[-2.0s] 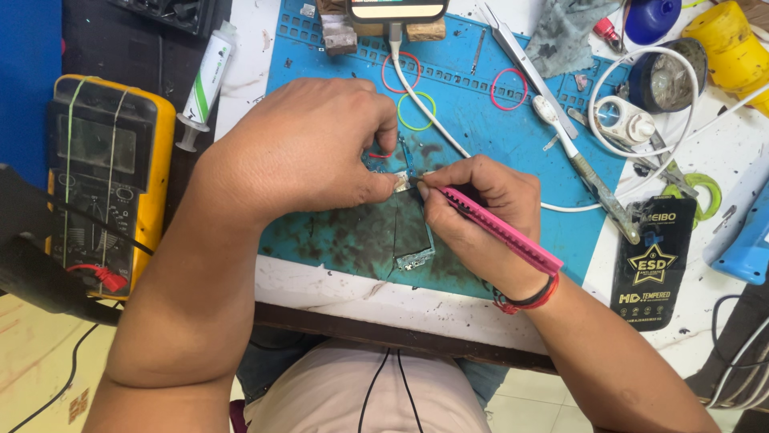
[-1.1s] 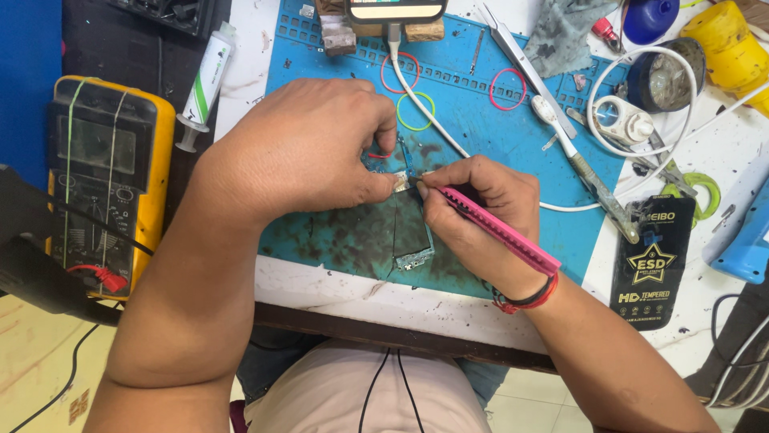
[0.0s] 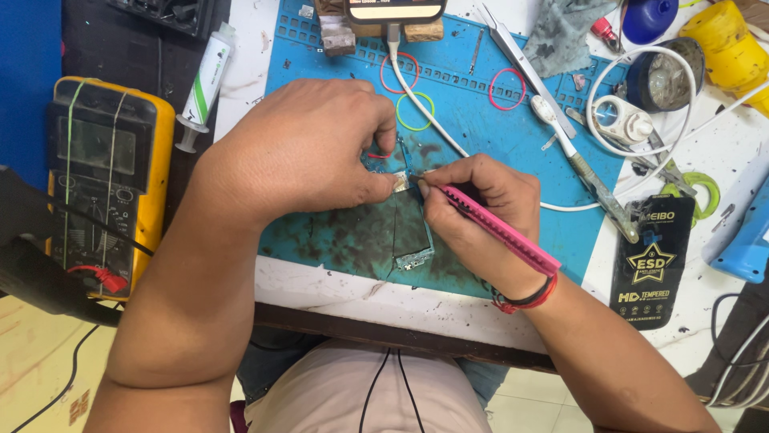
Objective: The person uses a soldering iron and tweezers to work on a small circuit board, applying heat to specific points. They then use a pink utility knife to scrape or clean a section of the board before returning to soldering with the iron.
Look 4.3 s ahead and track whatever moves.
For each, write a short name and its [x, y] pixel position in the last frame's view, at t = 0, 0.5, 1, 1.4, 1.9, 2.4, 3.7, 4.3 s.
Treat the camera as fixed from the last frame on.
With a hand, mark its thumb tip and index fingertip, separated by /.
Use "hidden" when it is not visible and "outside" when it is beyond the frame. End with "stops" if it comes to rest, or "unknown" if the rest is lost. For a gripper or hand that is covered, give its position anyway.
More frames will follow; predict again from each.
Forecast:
pink utility knife: [495, 226] [494, 227] [494, 228] [494, 229] [494, 229] [492, 228] [589, 159] [527, 196]
left hand: [382, 182]/[374, 149] [382, 182]/[374, 149] [383, 183]/[374, 148] [381, 181]/[373, 148] [381, 181]/[373, 148] [381, 181]/[373, 148] [478, 184]/[512, 124] [475, 152]/[531, 113]
right hand: [432, 189]/[432, 181] [431, 189]/[431, 181] [432, 190]/[432, 182] [432, 190]/[431, 182] [430, 188]/[433, 182] [431, 189]/[433, 181] [510, 149]/[511, 132] [484, 229]/[517, 78]

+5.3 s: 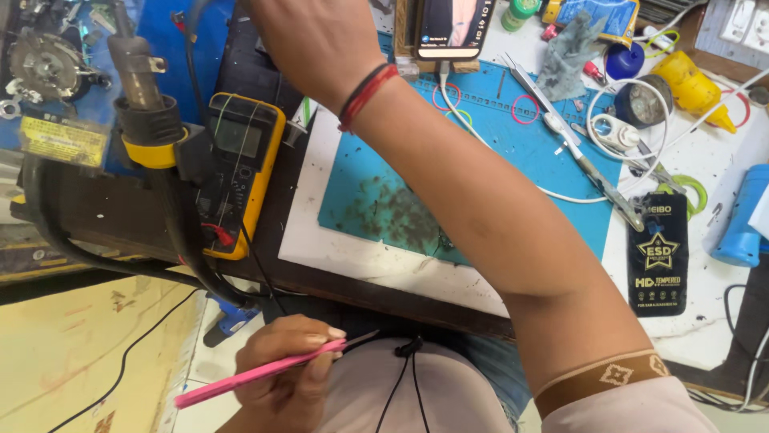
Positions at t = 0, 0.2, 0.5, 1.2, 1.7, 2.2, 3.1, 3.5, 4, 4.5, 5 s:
pink utility knife: [267, 369] [248, 379] [268, 266] [377, 142] [380, 154] stops
black and grey soldering iron: hidden hidden [551, 170] [551, 182] [521, 241] [518, 244] stops
left hand: [324, 354]/[310, 338] [296, 374]/[284, 347] [337, 252]/[327, 240] [417, 159]/[409, 157] [417, 172]/[412, 175] stops

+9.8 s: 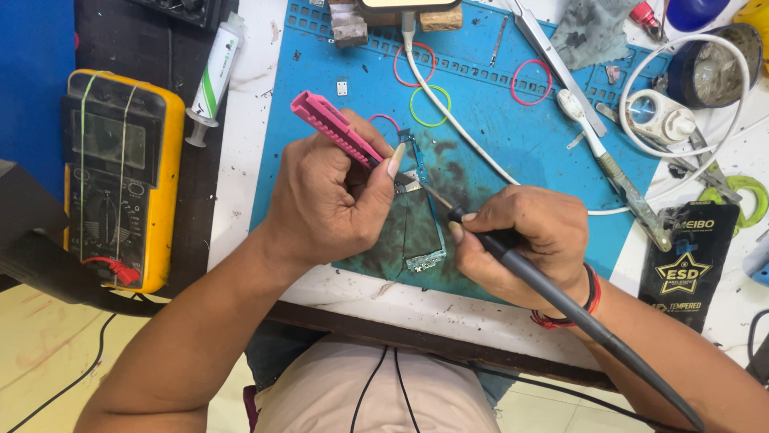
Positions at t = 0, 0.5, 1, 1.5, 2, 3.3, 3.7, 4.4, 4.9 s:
pink utility knife: [341, 131] [343, 130] [340, 131] [339, 131] [339, 129] [405, 57] stops
black and grey soldering iron: [519, 265] [524, 264] [520, 265] [520, 265] [526, 264] [562, 215] [550, 247] [540, 252] [539, 251]
left hand: [391, 161]/[385, 160] [391, 161]/[385, 161] [390, 161]/[384, 160] [388, 162]/[382, 158] [388, 160]/[382, 158] [427, 134]/[420, 123] [423, 134]/[419, 119] stops
right hand: [455, 227]/[480, 225] [460, 226]/[484, 224] [457, 226]/[480, 225] [458, 226]/[483, 226] [463, 222]/[488, 220] [487, 177]/[504, 180] [477, 216]/[495, 211] [470, 224]/[488, 218] [471, 223]/[489, 218]

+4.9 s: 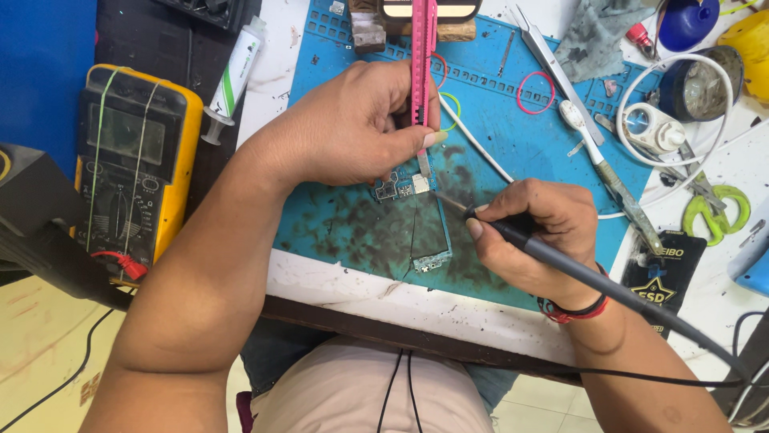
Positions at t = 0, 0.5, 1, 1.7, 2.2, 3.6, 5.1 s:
pink utility knife: [421, 70] [476, 66] [458, 94] stops
left hand: [431, 140]/[426, 123] [474, 129]/[489, 61] [411, 173]/[409, 135] [402, 192]/[404, 155] [400, 191]/[404, 158] [399, 192]/[404, 162] [404, 191]/[411, 164]

